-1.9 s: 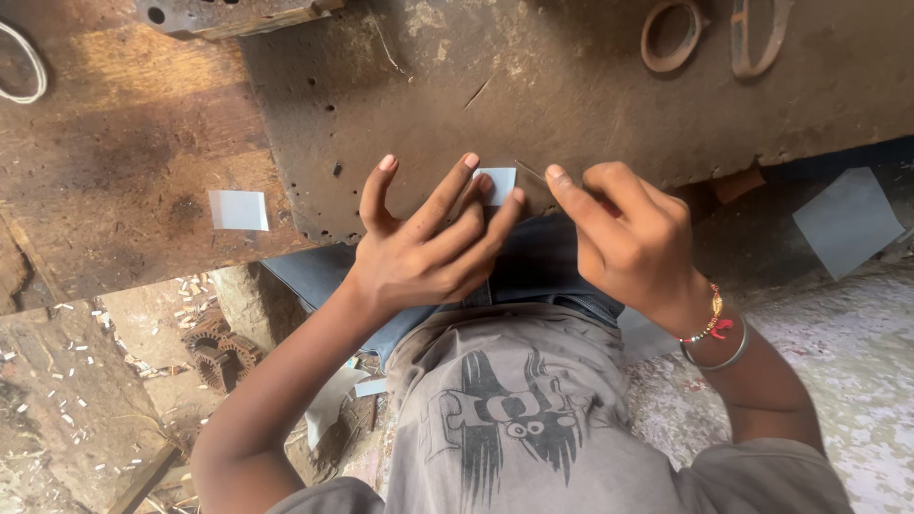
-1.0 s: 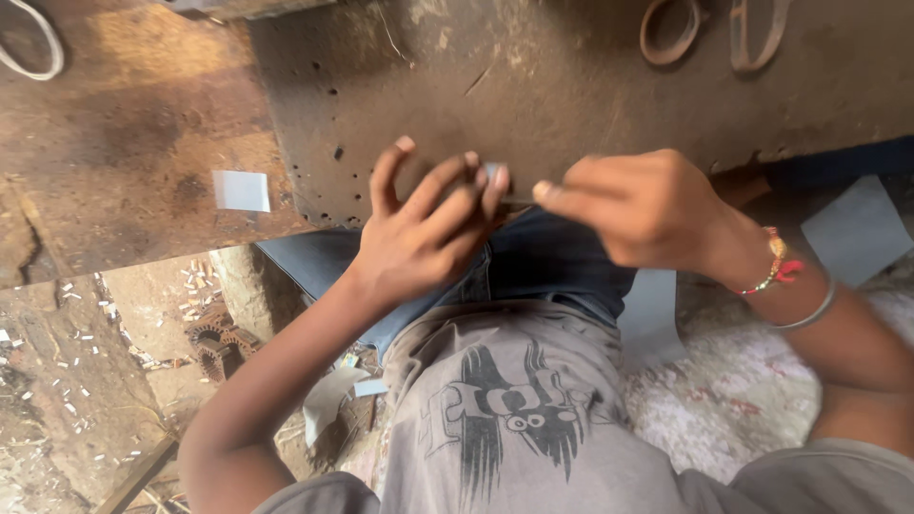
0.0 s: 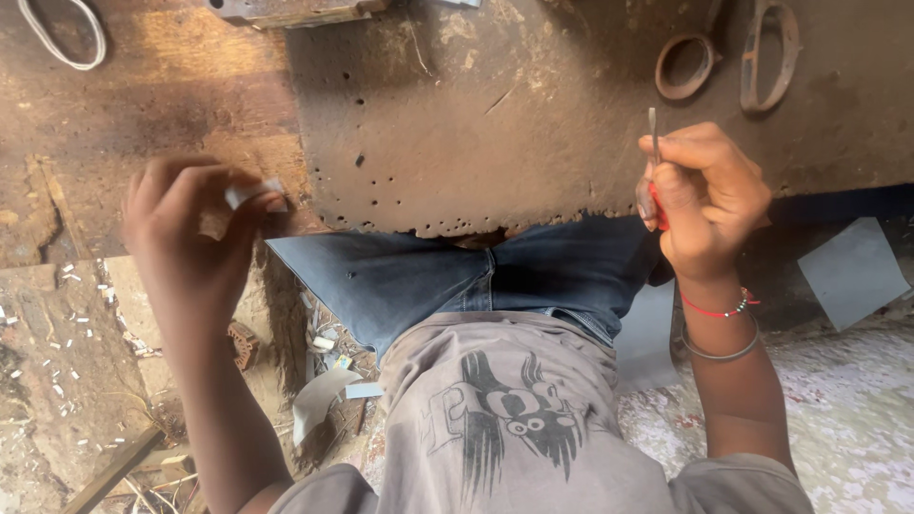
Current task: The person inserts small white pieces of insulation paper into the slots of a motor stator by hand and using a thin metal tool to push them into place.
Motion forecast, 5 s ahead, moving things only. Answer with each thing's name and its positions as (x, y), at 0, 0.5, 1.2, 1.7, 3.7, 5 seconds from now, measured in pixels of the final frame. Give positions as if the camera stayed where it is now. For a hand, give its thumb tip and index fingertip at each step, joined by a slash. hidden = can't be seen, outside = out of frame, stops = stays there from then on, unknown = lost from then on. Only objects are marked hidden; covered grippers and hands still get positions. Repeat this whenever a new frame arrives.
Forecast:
red-handled screwdriver: (657, 174) (560, 181) (528, 173) (517, 258) (640, 174) (624, 189)
small white insulation paper piece: (254, 194) (503, 162) (498, 168) (505, 173) hidden hidden
left hand: (273, 186)/(251, 177) (509, 184)/(507, 151) (486, 214)/(505, 179) (502, 206)/(507, 186) outside (471, 178)/(497, 137)
right hand: (661, 162)/(651, 154) (603, 210)/(577, 174) (574, 200)/(542, 169) (567, 259)/(538, 242) (646, 170)/(637, 147) (621, 181)/(608, 157)

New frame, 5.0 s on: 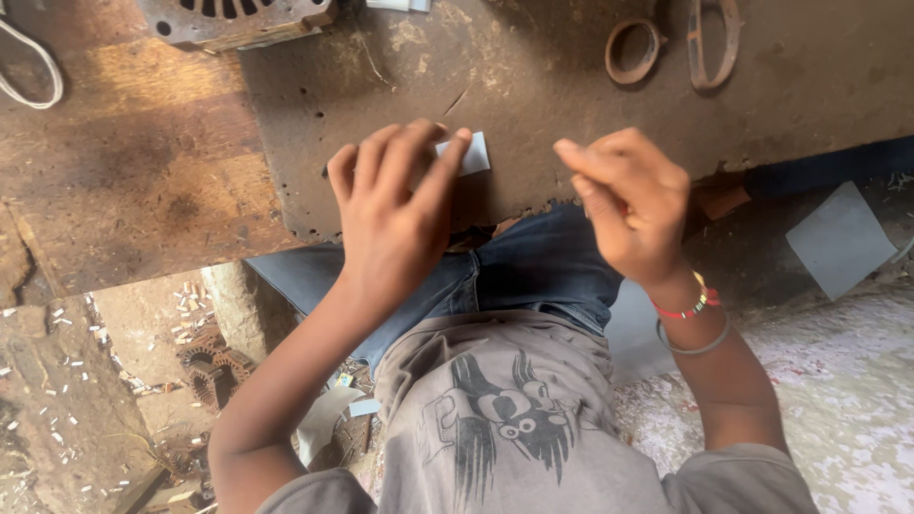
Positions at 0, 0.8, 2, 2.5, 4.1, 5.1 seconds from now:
red-handled screwdriver: (583, 178) (506, 161) (506, 247) (511, 181) (592, 156) (560, 192)
small white insulation paper piece: (466, 153) (468, 163) (468, 172) (470, 183) hidden hidden
left hand: (437, 182)/(457, 140) (463, 217)/(498, 178) (468, 211)/(477, 190) (459, 204)/(487, 189) outside (452, 200)/(472, 166)
right hand: (580, 171)/(563, 149) (546, 186)/(512, 155) (540, 248)/(518, 238) (560, 206)/(525, 179) (598, 152)/(585, 136) (564, 190)/(545, 171)

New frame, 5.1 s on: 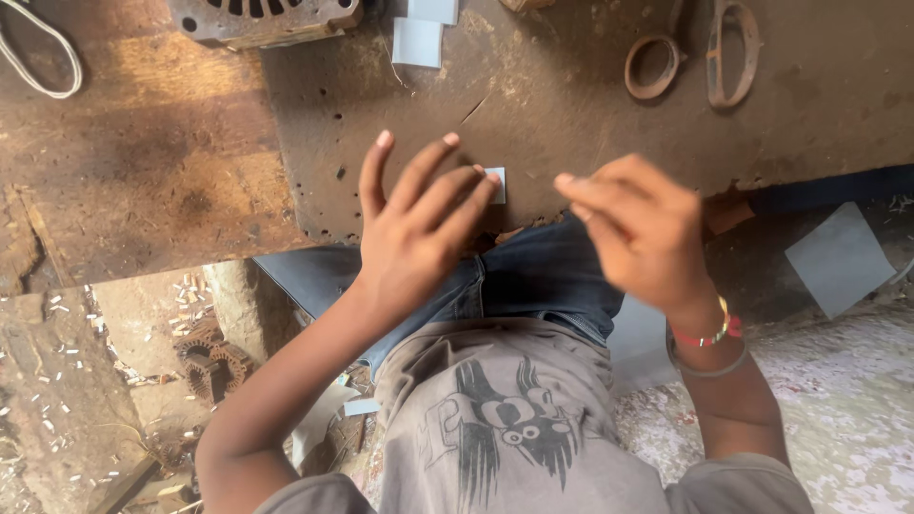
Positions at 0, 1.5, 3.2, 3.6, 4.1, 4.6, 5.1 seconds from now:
red-handled screwdriver: (578, 203) (538, 203) (613, 165) (616, 167) (570, 191) (512, 187) (504, 210)
small white insulation paper piece: (417, 41) (417, 41) (417, 41) (434, 41) (479, 170) (477, 170) (472, 175)
left hand: (468, 206)/(491, 173) (467, 223)/(491, 193) outside (393, 80)/outside (462, 212)/(500, 171) (461, 210)/(486, 183) (476, 222)/(488, 176)
right hand: (582, 201)/(565, 182) (586, 228)/(557, 202) (624, 164)/(617, 150) (625, 163)/(618, 150) (582, 195)/(563, 174) (565, 213)/(527, 179) (547, 220)/(528, 205)

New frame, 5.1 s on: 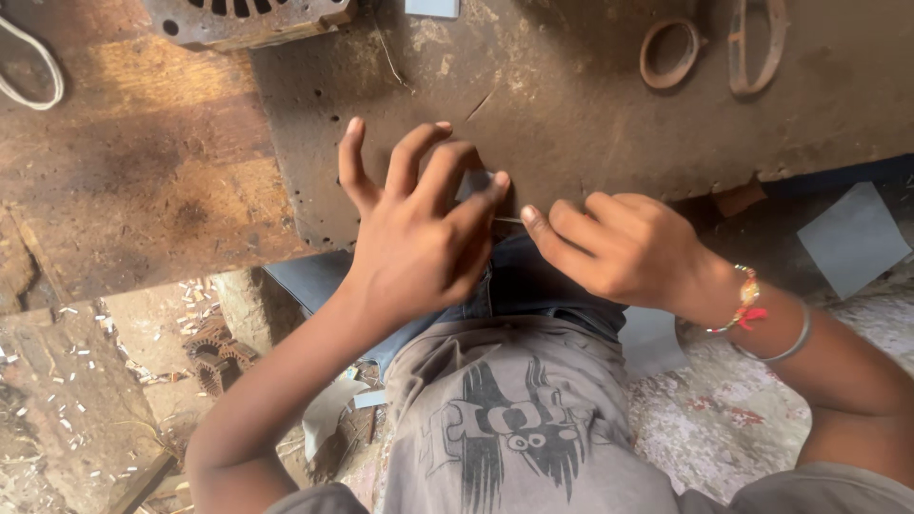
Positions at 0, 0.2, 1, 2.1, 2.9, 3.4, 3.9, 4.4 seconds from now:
red-handled screwdriver: (513, 220) (529, 258) (511, 201) (615, 151) (594, 194) (526, 169) (529, 246) (525, 178)
small white insulation paper piece: (431, 7) (431, 7) (431, 7) (431, 7) (491, 171) (489, 162) (488, 170) (487, 177)
left hand: (484, 233)/(495, 185) (478, 216)/(493, 199) (472, 210)/(487, 197) outside (460, 213)/(490, 178) (470, 203)/(493, 175) (485, 212)/(500, 177) (480, 218)/(500, 183)
right hand: (557, 229)/(537, 214) (576, 256)/(547, 242) (558, 212)/(529, 195) (626, 152)/(613, 132) (595, 187)/(575, 165) (569, 198)/(540, 171) (568, 246)/(544, 233) (575, 210)/(540, 181)

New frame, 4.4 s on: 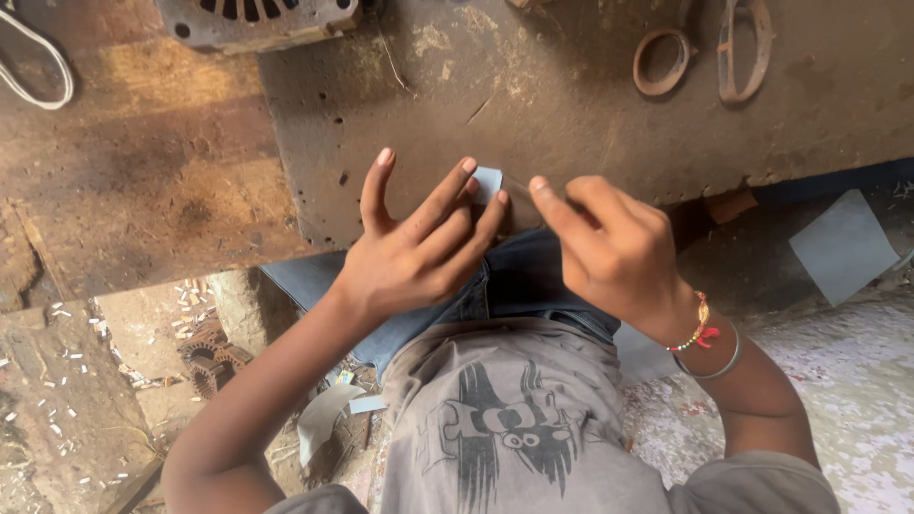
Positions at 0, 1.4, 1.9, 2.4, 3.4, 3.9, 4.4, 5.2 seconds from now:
red-handled screwdriver: (523, 186) (624, 172) (622, 173) (578, 197) (504, 198) (499, 182) (507, 279) (508, 180)
small white insulation paper piece: outside outside (493, 142) (502, 188) (463, 193) (464, 183) stops
right hand: (571, 217)/(537, 188) (633, 170)/(623, 153) (631, 172)/(624, 155) (594, 192)/(583, 180) (550, 225)/(516, 194) (540, 210)/(515, 181) (550, 276)/(525, 263) (547, 203)/(519, 175)

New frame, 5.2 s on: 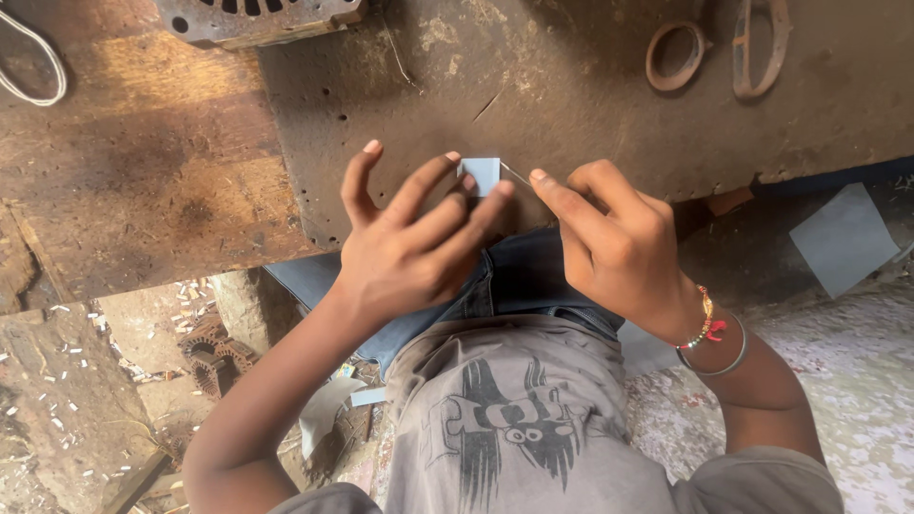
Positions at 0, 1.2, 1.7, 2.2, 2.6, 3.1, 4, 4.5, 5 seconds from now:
red-handled screwdriver: (523, 178) (614, 166) (623, 164) (870, 111) (660, 209) (532, 175) (514, 157) (524, 260) (511, 187)
small white insulation paper piece: (480, 176) (456, 175) hidden hidden hidden hidden hidden hidden hidden
small white insulation paper piece: hidden hidden hidden hidden (482, 144) (482, 162) (476, 147) (481, 169) (476, 163)
left hand: (466, 224)/(498, 187) (424, 160)/(434, 147) outside outside (472, 202)/(492, 176) (462, 218)/(501, 178) (463, 207)/(486, 148) (465, 199)/(475, 176) (465, 216)/(487, 180)
right hand: (562, 203)/(536, 174) (626, 164)/(613, 150) (634, 159)/(619, 148) (894, 84)/(884, 84) (671, 189)/(665, 172) (567, 201)/(542, 170) (538, 188)/(523, 163) (569, 263)/(536, 246) (558, 211)/(521, 181)

